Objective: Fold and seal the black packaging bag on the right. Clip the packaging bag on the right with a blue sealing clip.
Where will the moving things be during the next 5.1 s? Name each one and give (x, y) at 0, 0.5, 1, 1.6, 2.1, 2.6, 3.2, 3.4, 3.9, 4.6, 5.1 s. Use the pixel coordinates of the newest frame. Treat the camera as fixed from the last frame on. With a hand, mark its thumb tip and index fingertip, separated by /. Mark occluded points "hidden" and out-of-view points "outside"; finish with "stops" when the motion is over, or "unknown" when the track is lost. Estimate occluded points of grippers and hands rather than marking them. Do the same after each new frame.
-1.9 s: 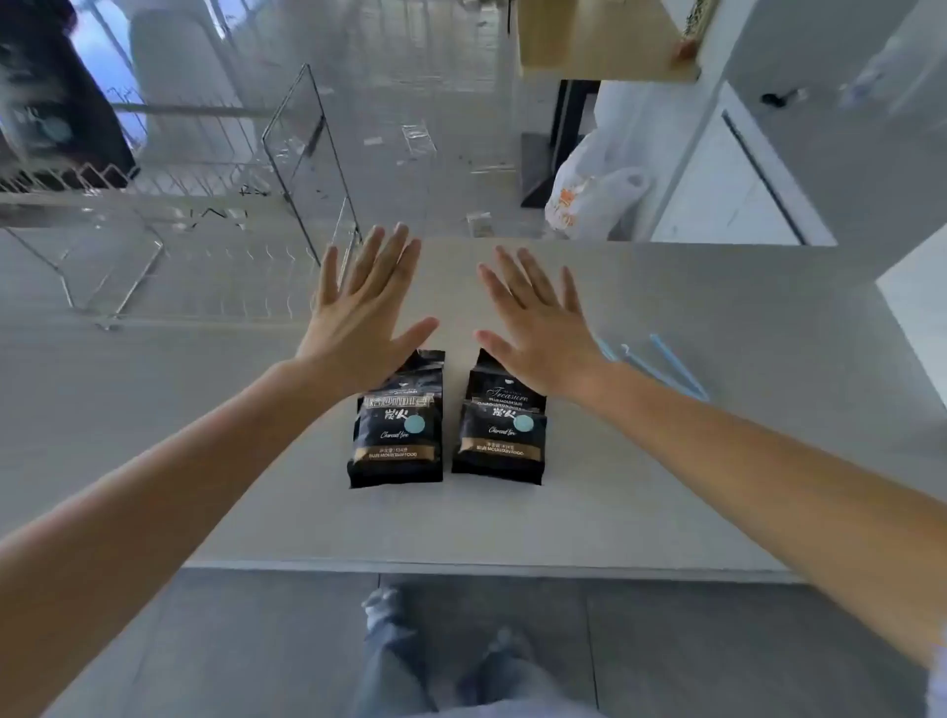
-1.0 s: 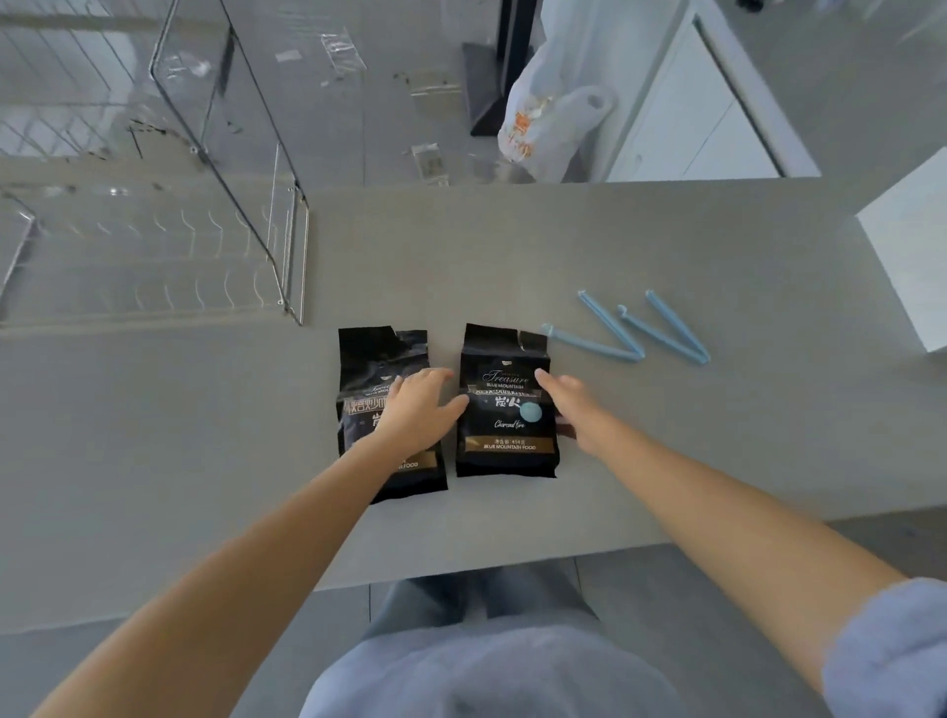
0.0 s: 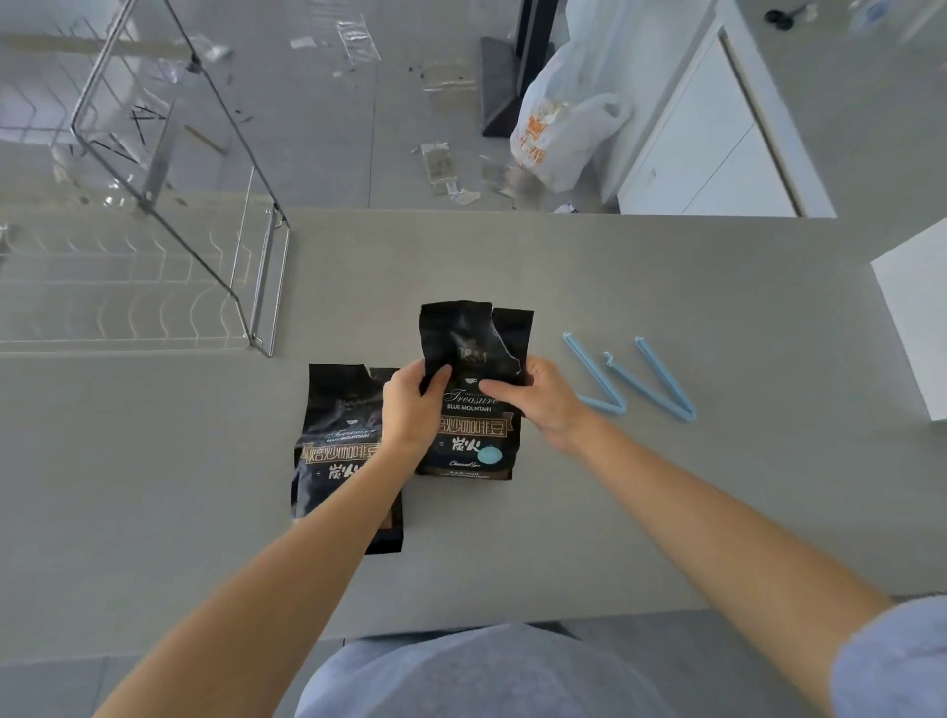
black coffee bag: (472, 394) (472, 417) (480, 419) (497, 411) (501, 402) (499, 431) (499, 433) (503, 434) (507, 449) stops
blue sealing clip: (595, 382) (595, 382) (595, 382) (595, 382) (595, 382) (595, 382) (595, 382) (595, 382) (586, 382) (564, 377) (522, 438)
left hand: (445, 363)/(452, 371) (444, 391)/(449, 386) (445, 399)/(457, 391) (466, 413)/(467, 405) (446, 383)/(432, 389) (479, 428)/(474, 406) (477, 418)/(476, 400) (495, 435)/(480, 410) (494, 441)/(482, 425) (497, 429)/(489, 420) (490, 434)/(486, 427)
right hand: (480, 387)/(477, 373) (492, 368)/(489, 394) (507, 401)/(514, 413) (516, 412)/(531, 416) (550, 388)/(573, 396) (523, 416)/(520, 401) (525, 408)/(522, 407) (525, 411)/(521, 411) (605, 411)/(607, 390) (599, 423)/(600, 417) (575, 445)/(581, 419)

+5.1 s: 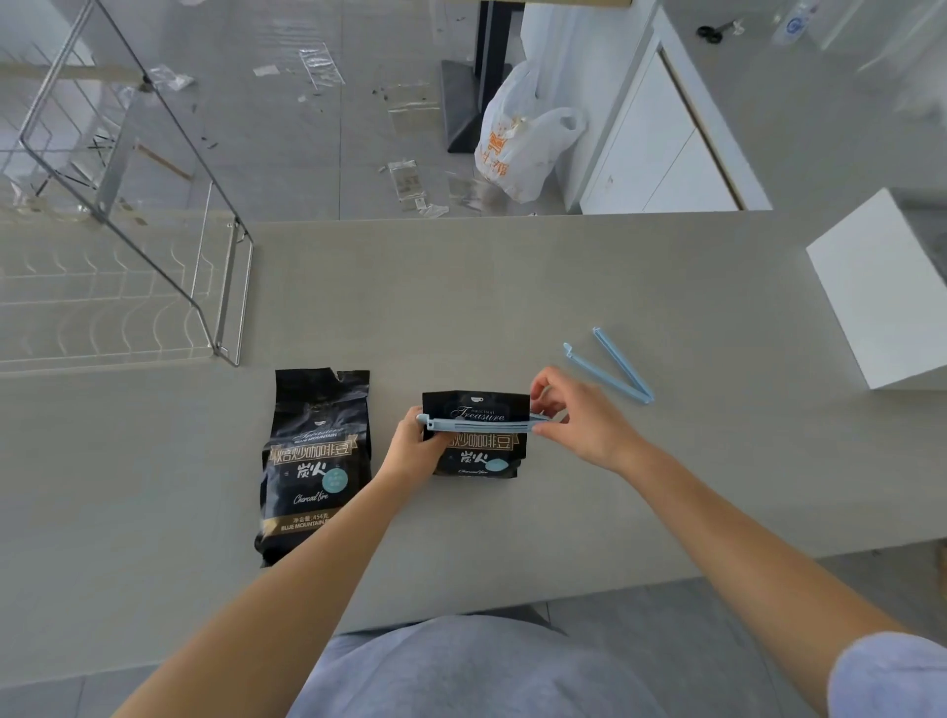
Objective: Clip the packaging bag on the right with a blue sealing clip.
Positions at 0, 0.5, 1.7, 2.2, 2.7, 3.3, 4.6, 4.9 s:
blue sealing clip: (484, 425) (447, 433) (418, 435) (411, 453) (413, 457) (422, 459) (482, 441) (485, 443)
left hand: (454, 424)/(451, 419) (451, 435)/(441, 408) (416, 440)/(421, 412) (405, 442)/(405, 436) (405, 449)/(405, 441) (442, 447)/(436, 453) (509, 415)/(505, 417) (508, 412)/(507, 411)
right hand: (534, 428)/(537, 402) (488, 439)/(486, 392) (418, 432)/(429, 414) (418, 442)/(425, 428) (404, 453)/(420, 440) (429, 441)/(435, 440) (513, 410)/(501, 419) (502, 411)/(489, 418)

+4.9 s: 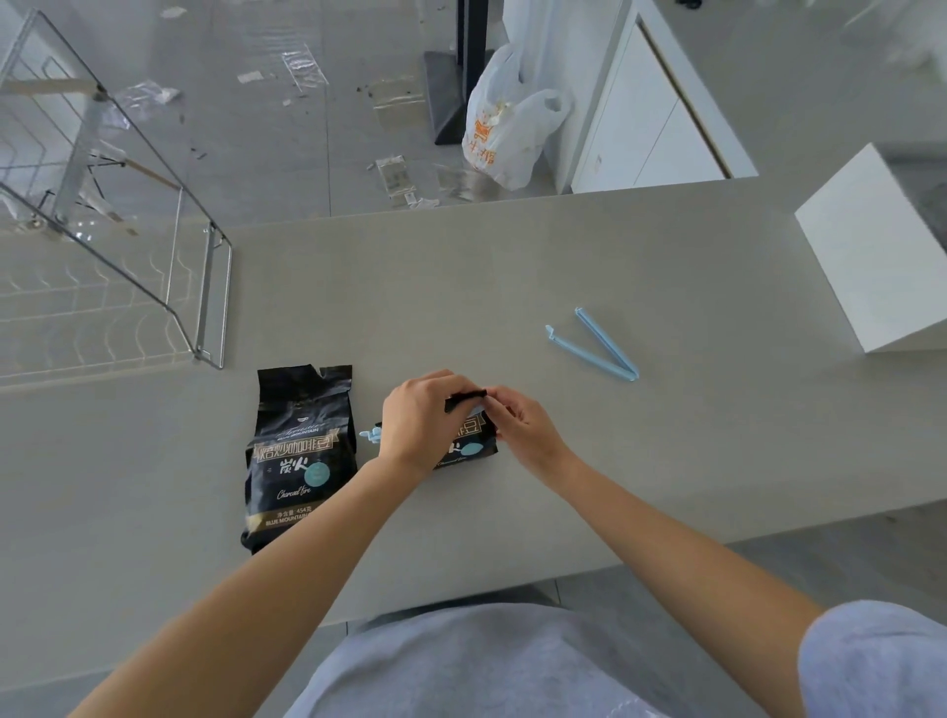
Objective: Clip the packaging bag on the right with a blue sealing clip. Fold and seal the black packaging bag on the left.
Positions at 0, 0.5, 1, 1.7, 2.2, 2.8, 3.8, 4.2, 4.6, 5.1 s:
black coffee bag: (447, 431) (443, 435) (443, 435) (445, 440) (439, 440) (434, 435) (344, 333) (252, 319) stops
black coffee bag: (300, 454) (300, 454) (300, 454) (300, 454) (300, 454) (300, 454) (300, 454) (304, 458) (303, 458) (330, 445)
blue sealing clip: (426, 422) (426, 425) (424, 430) (446, 428) (431, 434) (428, 430) (323, 325) (236, 309) stops
left hand: (482, 396)/(481, 395) (476, 402)/(481, 398) (477, 400)/(474, 399) (449, 423)/(451, 409) (405, 426)/(407, 420) (407, 410)/(409, 409) (281, 414)/(263, 391) (274, 439)/(250, 434) (254, 431)/(258, 433) (306, 394)/(305, 394)
right hand: (477, 395)/(463, 403) (480, 398)/(461, 396) (475, 399)/(457, 394) (470, 427)/(464, 411) (444, 417)/(442, 410) (432, 405)/(434, 400) (340, 305)/(337, 302) (246, 286)/(242, 288) (259, 283)/(269, 258) (339, 415)/(347, 406)

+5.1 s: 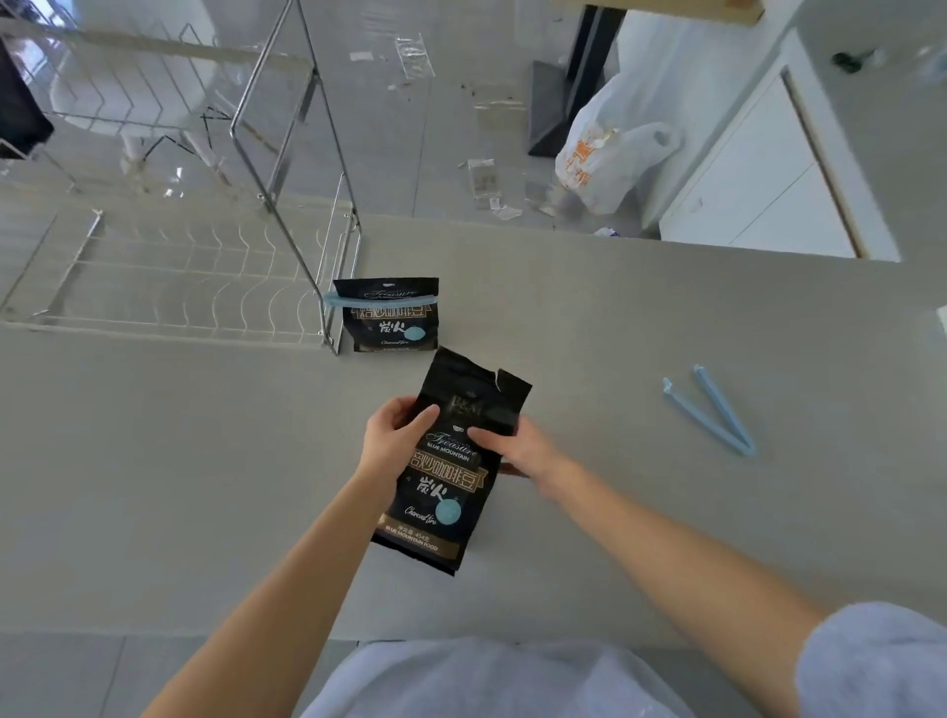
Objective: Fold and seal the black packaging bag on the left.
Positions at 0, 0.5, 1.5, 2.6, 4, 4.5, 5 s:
black coffee bag: (450, 462) (540, 406) (586, 419) (594, 419) (585, 435) (587, 433) (587, 442)
left hand: (436, 405)/(430, 403) (515, 381)/(524, 371) (560, 398)/(573, 389) (585, 425)/(599, 408) (585, 422)/(564, 395) (584, 416)/(572, 399) (584, 423)/(569, 412)
right hand: (462, 433)/(468, 424) (554, 397)/(555, 370) (605, 403)/(613, 393) (610, 422)/(609, 411) (619, 418)/(613, 411) (605, 411)/(606, 417) (718, 428)/(733, 410)

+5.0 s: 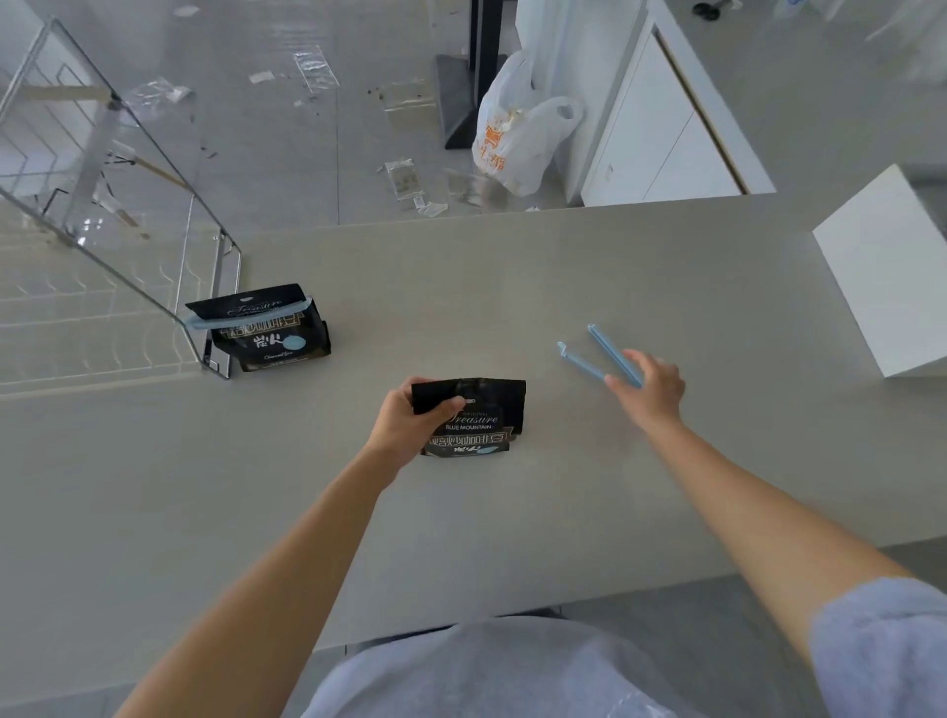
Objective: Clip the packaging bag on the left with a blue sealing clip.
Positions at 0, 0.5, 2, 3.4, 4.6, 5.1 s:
black coffee bag: (469, 417) (474, 420) (458, 433) (462, 435) stops
blue sealing clip: (607, 361) (559, 352) (441, 420) (460, 417) stops
left hand: (461, 399)/(451, 392) (465, 395)/(464, 394) (436, 427)/(436, 409) (403, 413)/(425, 409) (406, 402)/(420, 409) (415, 394)/(432, 406)
right hand: (609, 380)/(623, 360) (574, 393)/(581, 386) (399, 434)/(412, 403) (405, 420)/(431, 411) (401, 417)/(428, 412) (414, 412)/(426, 404)

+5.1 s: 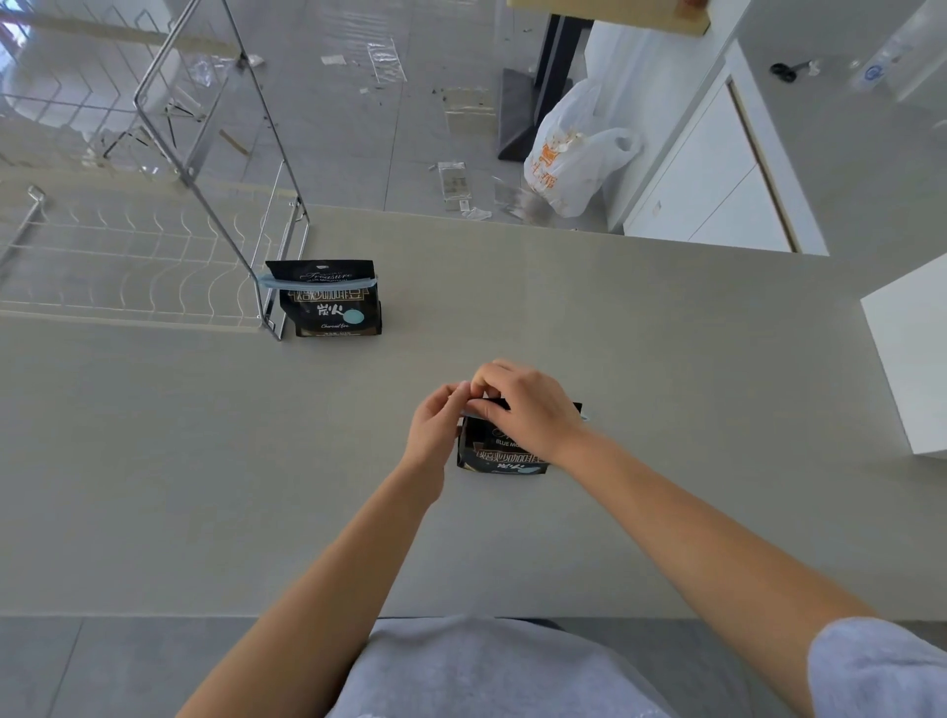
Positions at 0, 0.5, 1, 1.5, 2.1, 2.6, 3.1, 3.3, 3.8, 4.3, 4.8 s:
blue sealing clip: (518, 413) (524, 438) (528, 425) (500, 434) (517, 430) (482, 445) (484, 449) (498, 428) (504, 422) (512, 403) hidden
left hand: (471, 385)/(486, 399) (462, 407)/(469, 433) (549, 386)/(539, 385) (556, 429)/(553, 427) (541, 436)/(545, 424) (478, 446)/(495, 429) (487, 451)/(499, 440) (503, 429)/(511, 412) (563, 422)/(558, 420) (509, 417)/(515, 380) (479, 426)/(482, 421)
right hand: (469, 402)/(481, 396) (469, 407)/(487, 417) (578, 373)/(571, 384) (558, 405)/(541, 415) (565, 406)/(547, 416) (465, 434)/(483, 429) (477, 428)/(492, 440) (491, 391)/(500, 406) (576, 384)/(552, 391) (563, 351)/(556, 357) (457, 404)/(483, 416)

